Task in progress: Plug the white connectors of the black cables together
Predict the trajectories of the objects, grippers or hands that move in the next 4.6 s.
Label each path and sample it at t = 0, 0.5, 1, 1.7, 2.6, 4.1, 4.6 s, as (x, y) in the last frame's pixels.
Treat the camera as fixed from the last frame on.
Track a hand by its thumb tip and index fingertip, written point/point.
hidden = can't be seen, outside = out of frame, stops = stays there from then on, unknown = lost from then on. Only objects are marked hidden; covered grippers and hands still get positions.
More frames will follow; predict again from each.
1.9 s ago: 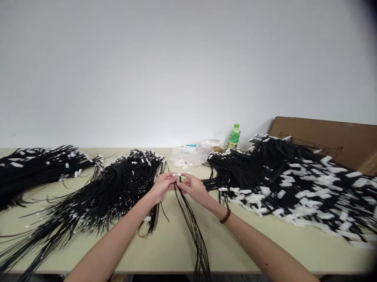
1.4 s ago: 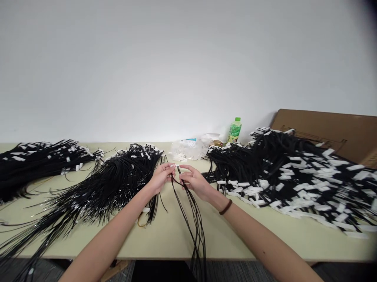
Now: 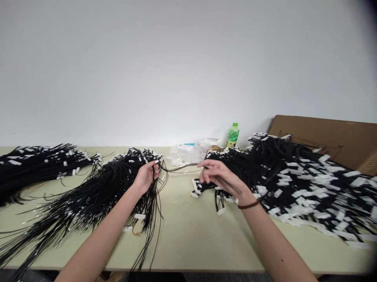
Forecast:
bundle of black cables: (160, 172) (167, 190) (173, 197) (179, 204) (180, 208) stops
white plastic connector: hidden hidden (184, 170) (187, 177) (183, 180) (186, 177) (181, 181)
left hand: (157, 163)/(157, 164) (160, 166)/(160, 167) (167, 171)/(168, 171) (174, 178)/(177, 178) (181, 181)/(181, 185) (180, 179)/(182, 183) (181, 180)/(180, 186)
right hand: (205, 173)/(198, 167) (189, 174)/(183, 172) (182, 176)/(185, 174) (185, 177)/(184, 176) (182, 182)/(181, 175) (186, 177)/(187, 176) (183, 179)/(183, 179)

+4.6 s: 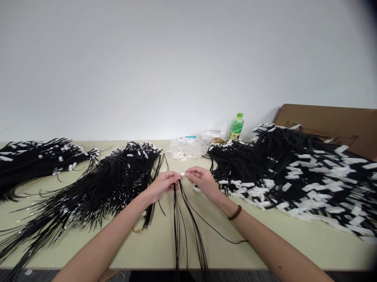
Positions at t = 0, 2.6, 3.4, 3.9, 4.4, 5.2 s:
bundle of black cables: (182, 204) (179, 196) (180, 200) (180, 199) (181, 201) (184, 202)
white plastic connector: (183, 175) (175, 168) (178, 169) (178, 168) (179, 170) (182, 171)
left hand: (182, 174)/(181, 180) (177, 169)/(175, 170) (180, 171)/(178, 174) (180, 172)/(178, 174) (179, 173)/(180, 175) (183, 174)/(182, 177)

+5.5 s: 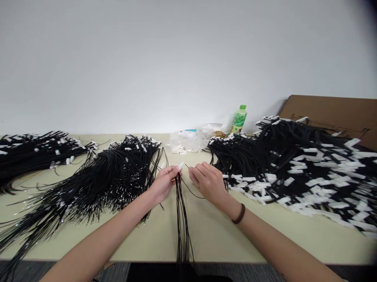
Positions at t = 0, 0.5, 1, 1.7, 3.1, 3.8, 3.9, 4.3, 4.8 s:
right hand: (191, 171)/(194, 177) (192, 173)/(193, 176) (192, 174)/(191, 177) (190, 173)/(188, 170) (210, 156)/(208, 157) (195, 172)/(201, 180) (195, 172)/(200, 180) (196, 171)/(201, 180) (196, 171)/(197, 179)

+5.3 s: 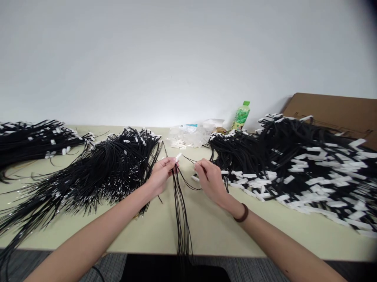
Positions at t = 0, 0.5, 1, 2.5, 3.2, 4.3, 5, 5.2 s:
white plastic connector: (178, 157) (178, 157) (178, 157) (179, 158) (180, 158) (187, 164) (186, 162) (182, 161)
left hand: (180, 159)/(178, 163) (180, 159)/(178, 162) (180, 159)/(178, 164) (181, 159)/(179, 163) (181, 160)/(180, 164) (187, 165)/(185, 170) (186, 164)/(184, 169) (183, 163)/(181, 167)
right hand: (197, 165)/(198, 173) (198, 164)/(198, 173) (197, 164)/(197, 173) (194, 166)/(196, 172) (193, 166)/(197, 173) (194, 168)/(195, 174) (193, 166)/(193, 168) (193, 167)/(190, 163)

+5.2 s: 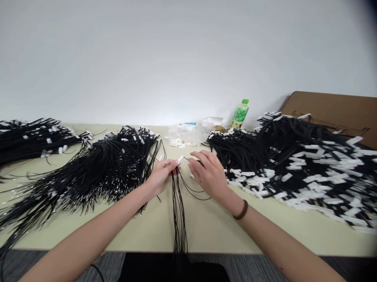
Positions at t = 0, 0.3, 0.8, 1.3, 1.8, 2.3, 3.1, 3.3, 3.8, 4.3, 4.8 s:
white plastic connector: (180, 159) (180, 158) (182, 159) (182, 159) (182, 159) (182, 159) (183, 159) (183, 160) (186, 164) (188, 164) (178, 157)
left hand: (181, 161)/(180, 165) (181, 160)/(180, 165) (182, 163)/(182, 166) (183, 162)/(182, 166) (182, 162)/(183, 166) (182, 162)/(182, 167) (183, 162)/(184, 166) (182, 162)/(183, 166) (185, 166)/(185, 171) (187, 167)/(187, 172) (180, 160)/(179, 164)
right hand: (190, 165)/(188, 161) (183, 177)/(180, 174) (183, 175)/(181, 173) (184, 175)/(183, 174) (183, 176)/(182, 175) (183, 176)/(181, 176) (185, 174)/(182, 173) (185, 175)/(182, 174) (184, 177)/(184, 176) (184, 178)/(185, 179) (186, 180)/(182, 180)

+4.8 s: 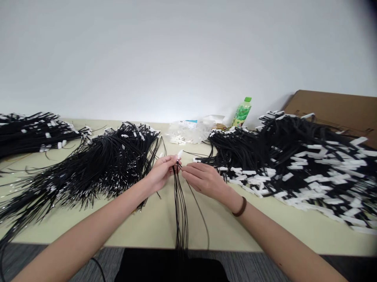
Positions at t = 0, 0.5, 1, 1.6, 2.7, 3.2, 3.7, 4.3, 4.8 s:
right hand: (187, 178)/(183, 177) (231, 136)/(231, 140) (204, 153)/(203, 155) (196, 160)/(197, 163) (195, 161)/(197, 164) (196, 162)/(198, 166) (195, 163)/(199, 167) (195, 165)/(195, 168) (195, 166)/(196, 169)

